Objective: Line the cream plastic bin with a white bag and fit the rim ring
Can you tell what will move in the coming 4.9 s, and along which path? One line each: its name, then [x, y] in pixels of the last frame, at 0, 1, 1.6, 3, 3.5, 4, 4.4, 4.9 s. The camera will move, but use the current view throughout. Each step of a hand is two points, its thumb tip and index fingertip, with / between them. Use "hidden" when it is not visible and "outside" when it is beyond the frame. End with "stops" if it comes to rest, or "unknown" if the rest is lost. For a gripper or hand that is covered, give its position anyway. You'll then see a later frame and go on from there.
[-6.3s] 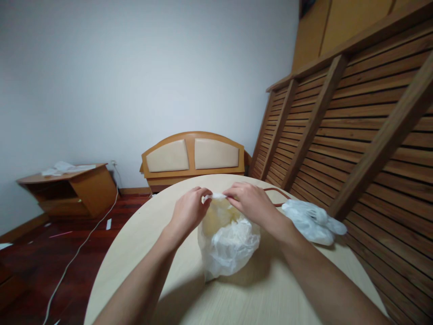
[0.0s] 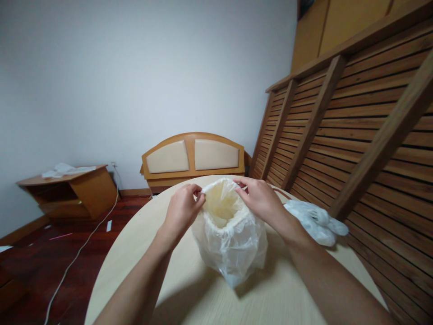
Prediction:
white plastic liner bag: [229, 237] [238, 250] [241, 255] [241, 255] [243, 257] [235, 250] [218, 231] [220, 228]
cream plastic bin: [222, 215] [222, 227] [224, 229] [219, 231] [221, 231] [219, 220] [210, 207] [211, 206]
left hand: [203, 195]/[203, 195] [209, 206]/[210, 205] [222, 203]/[214, 200] [218, 207]/[217, 208] [219, 206]/[219, 207] [213, 200]/[213, 201] [198, 190]/[197, 194] [197, 188]/[194, 191]
right hand: [237, 188]/[229, 180] [229, 198]/[226, 198] [230, 198]/[228, 199] [222, 225]/[217, 221] [222, 231]/[225, 232] [222, 228]/[224, 236] [222, 202]/[217, 203] [226, 186]/[224, 180]

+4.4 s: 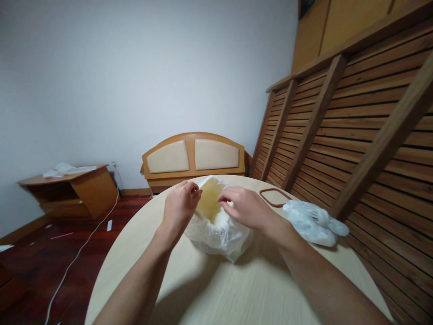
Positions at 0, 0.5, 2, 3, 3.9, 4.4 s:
white plastic liner bag: [219, 231] [221, 229] [219, 220] [216, 217] [219, 218] [220, 217]
left hand: [199, 191]/[198, 195] [198, 188]/[195, 191] [219, 240]/[218, 237] [217, 252]/[224, 255] [216, 252]/[226, 253] [221, 260]/[223, 259]
right hand: [223, 202]/[218, 204] [227, 186]/[224, 181] [225, 209]/[219, 200] [235, 261]/[232, 251] [237, 261]/[235, 259] [243, 251]/[238, 258]

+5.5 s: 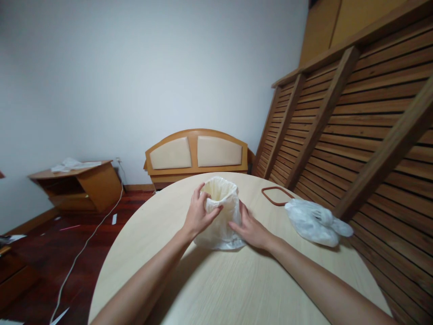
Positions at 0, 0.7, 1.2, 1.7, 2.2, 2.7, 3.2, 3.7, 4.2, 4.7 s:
white plastic liner bag: [221, 219] [239, 256] [233, 248] [231, 249] [228, 243] [229, 239] [228, 242] [228, 240] [226, 236] [229, 238]
cream plastic bin: [221, 211] [232, 234] [228, 229] [226, 230] [224, 226] [226, 225] [225, 225] stops
left hand: [219, 206]/[212, 201] [228, 245]/[222, 214] [224, 232]/[217, 203] [224, 228]/[223, 215] [217, 222]/[211, 194] [221, 227]/[213, 197] [223, 230]/[219, 215] [221, 222]/[217, 214] [218, 219]/[215, 215] [217, 220]/[216, 209]
right hand: [229, 222]/[233, 197] [255, 239]/[255, 190] [237, 232]/[243, 195] [238, 227]/[232, 208] [242, 227]/[236, 211] [243, 224]/[237, 204] [239, 230]/[233, 213] [233, 228]/[245, 196] [234, 225]/[236, 201] [261, 213]/[266, 202]

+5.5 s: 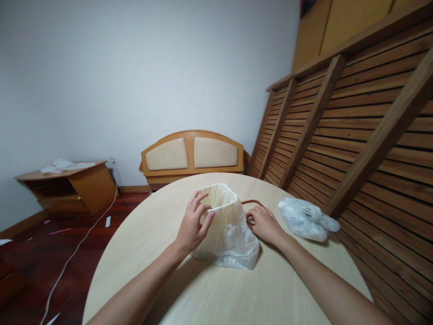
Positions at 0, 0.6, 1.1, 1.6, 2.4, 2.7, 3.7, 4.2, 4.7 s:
white plastic liner bag: [225, 231] [227, 236] [233, 251] [235, 257] [234, 257] stops
cream plastic bin: [219, 218] [221, 219] [228, 225] stops
brown rim ring: [252, 210] [251, 201] [244, 196] [241, 198] [231, 203] [232, 204] [228, 206] stops
left hand: [212, 213]/[212, 212] [209, 214]/[211, 215] [212, 219]/[213, 222] [212, 226]/[217, 212] [211, 218]/[215, 215] [212, 220]/[215, 218] [207, 220]/[212, 207] [208, 218]/[214, 205] [206, 216]/[211, 205]
right hand: [245, 221]/[246, 220] [248, 208]/[254, 198] [248, 218]/[245, 204] [252, 229]/[254, 214] [248, 236]/[244, 191] [248, 233]/[242, 191] [241, 231]/[237, 201] [251, 224]/[237, 203] [253, 212]/[237, 200]

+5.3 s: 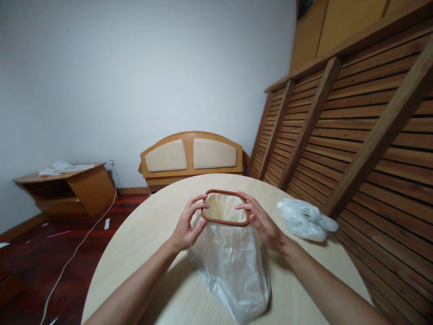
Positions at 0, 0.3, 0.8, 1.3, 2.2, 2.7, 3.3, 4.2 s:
left hand: [206, 219]/[211, 208] [205, 220]/[211, 209] [204, 217]/[209, 213] [203, 210]/[210, 213] [204, 215]/[210, 199] [211, 239]/[212, 210] [219, 236]/[221, 219] [207, 234]/[219, 217]
right hand: [250, 217]/[234, 210] [249, 219]/[237, 214] [242, 229]/[237, 217] [243, 225]/[241, 221] unknown

